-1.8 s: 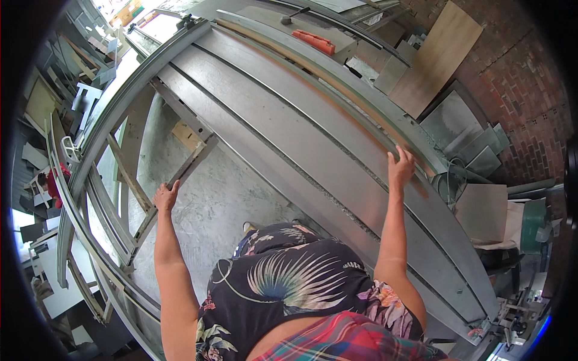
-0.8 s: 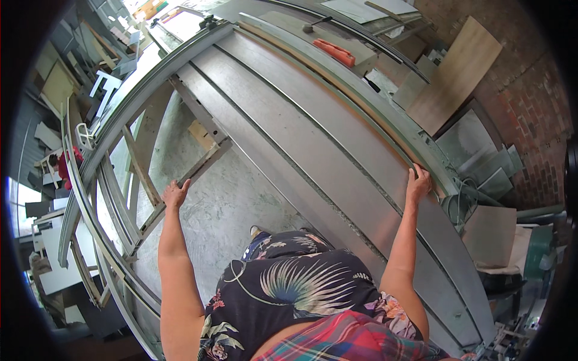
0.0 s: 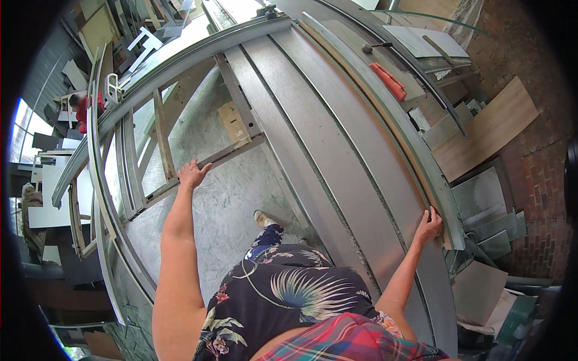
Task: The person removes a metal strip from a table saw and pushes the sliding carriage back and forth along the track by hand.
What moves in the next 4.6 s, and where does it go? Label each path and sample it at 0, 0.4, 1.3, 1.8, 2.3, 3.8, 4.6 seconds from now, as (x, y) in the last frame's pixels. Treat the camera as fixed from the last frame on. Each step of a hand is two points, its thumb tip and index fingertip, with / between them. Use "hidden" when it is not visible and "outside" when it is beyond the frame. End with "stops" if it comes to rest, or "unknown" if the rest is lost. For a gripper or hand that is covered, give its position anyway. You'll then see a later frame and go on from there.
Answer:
metal sliding saw carriage: (312, 122) (312, 119) (311, 116) (310, 116) (311, 112) (301, 108) (301, 107)
long brown strip: (379, 113) (377, 109) (370, 104) (370, 101) (365, 96) (351, 83) (346, 76)
right hand: (427, 212)/(432, 208) (425, 210)/(430, 206) (421, 202)/(426, 198) (420, 199)/(425, 196) (417, 191)/(422, 187) (403, 164)/(409, 161) (393, 148)/(399, 144)

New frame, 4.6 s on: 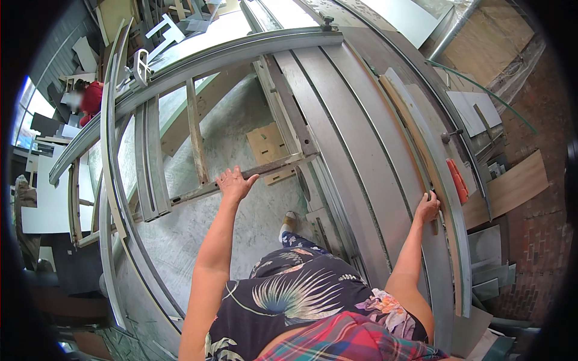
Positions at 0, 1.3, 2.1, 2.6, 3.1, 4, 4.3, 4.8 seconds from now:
metal sliding saw carriage: (359, 144) (350, 132) (346, 129) (347, 133) (348, 135) (351, 131) (353, 132) (350, 136)
long brown strip: (398, 120) (376, 95) (371, 90) (370, 87) (370, 85) stops
left hand: (257, 176)/(236, 168) (251, 165)/(231, 164) (250, 165)/(230, 161) (250, 167)/(231, 163) stops
right hand: (426, 195)/(431, 193) (402, 146)/(407, 144) (394, 134)/(398, 131) (390, 125)/(395, 122) (390, 118)/(394, 115) (393, 116)/(395, 113) (393, 113)/(393, 111) (386, 104)/(387, 102)

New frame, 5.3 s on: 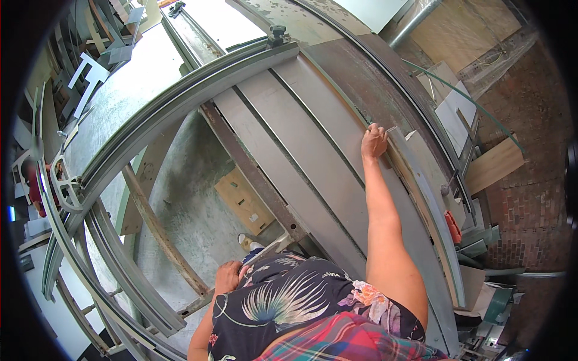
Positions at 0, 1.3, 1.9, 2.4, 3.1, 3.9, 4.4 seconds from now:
metal sliding saw carriage: (345, 199) (350, 195) (350, 194) (348, 191) (343, 189) (338, 185) (336, 184)
long brown strip: (354, 112) (355, 113) (351, 109) (347, 104) (343, 96) (335, 86) (330, 74)
right hand: (369, 131)/(371, 129) (370, 131)/(368, 123) (363, 123)/(365, 122) (352, 111)/(356, 110) (348, 106)/(352, 100) (335, 91)/(341, 87) (336, 77)/(344, 76)

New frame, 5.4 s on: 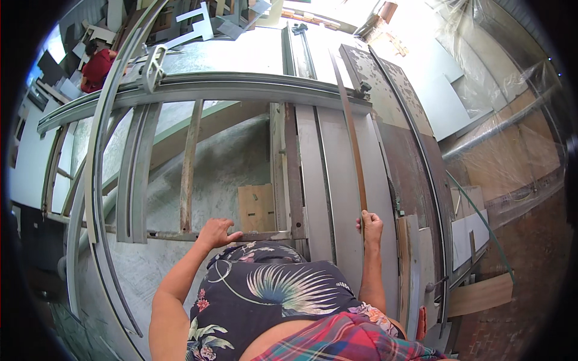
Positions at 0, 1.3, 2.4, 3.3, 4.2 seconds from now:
metal sliding saw carriage: (347, 226) (350, 218) (354, 266) stops
long brown strip: (355, 144) (330, 164) (85, 209) (90, 211) (87, 198)
left hand: (240, 234)/(230, 227) (243, 230)/(230, 212) (124, 297)/(126, 296) (121, 295)/(121, 297) (117, 284)/(107, 280)
right hand: (364, 210)/(362, 216) (336, 261)/(337, 266) (117, 272)/(116, 254) (173, 277)/(176, 269) (211, 296)/(215, 285)

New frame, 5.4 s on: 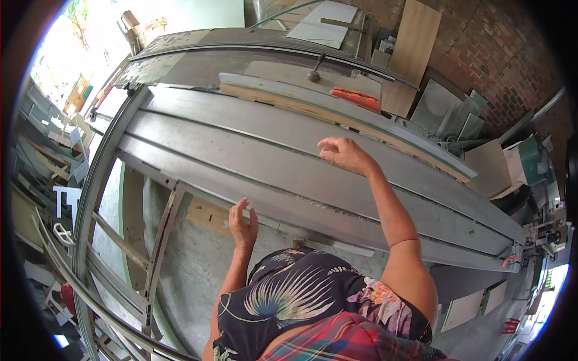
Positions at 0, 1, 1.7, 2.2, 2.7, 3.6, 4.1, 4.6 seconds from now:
long dark gray strip: hidden (290, 46) (281, 50) (283, 45) (267, 39) (235, 127) (269, 169) (318, 153)
left hand: (249, 211)/(243, 200) (258, 191)/(257, 184) (255, 196)/(256, 188) (258, 194)/(258, 187) (261, 189)/(259, 182) (268, 233)/(265, 228) (286, 264)/(285, 259) (302, 267)/(300, 264)
right hand: (323, 156)/(322, 148) (363, 72)/(365, 71) (359, 73)/(358, 67) (362, 59)/(363, 58) (357, 61)/(363, 59) (378, 209)/(385, 209) (405, 255)/(410, 254) (435, 223)/(438, 216)

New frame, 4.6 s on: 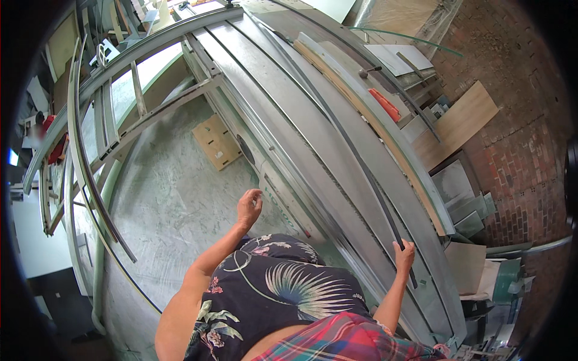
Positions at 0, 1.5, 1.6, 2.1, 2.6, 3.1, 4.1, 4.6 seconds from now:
metal sliding saw carriage: (257, 70) (257, 70) (257, 70) (257, 70) (257, 70) (266, 82) (282, 106) (281, 107)
long dark gray strip: (332, 117) (342, 104) stops
left hand: (259, 197)/(260, 193) (264, 217)/(264, 214) (265, 217)/(265, 214) (268, 211)/(268, 208) (210, 163)/(210, 160) (164, 111)/(156, 107) (177, 100)/(180, 103) (165, 117)/(166, 117)
right hand: (395, 243)/(401, 240) (407, 205)/(411, 203) (409, 210)/(414, 207) (415, 220)/(419, 217) (363, 199)/(370, 190) (336, 200)/(345, 194) (352, 217)/(367, 214) (357, 220)/(371, 217)

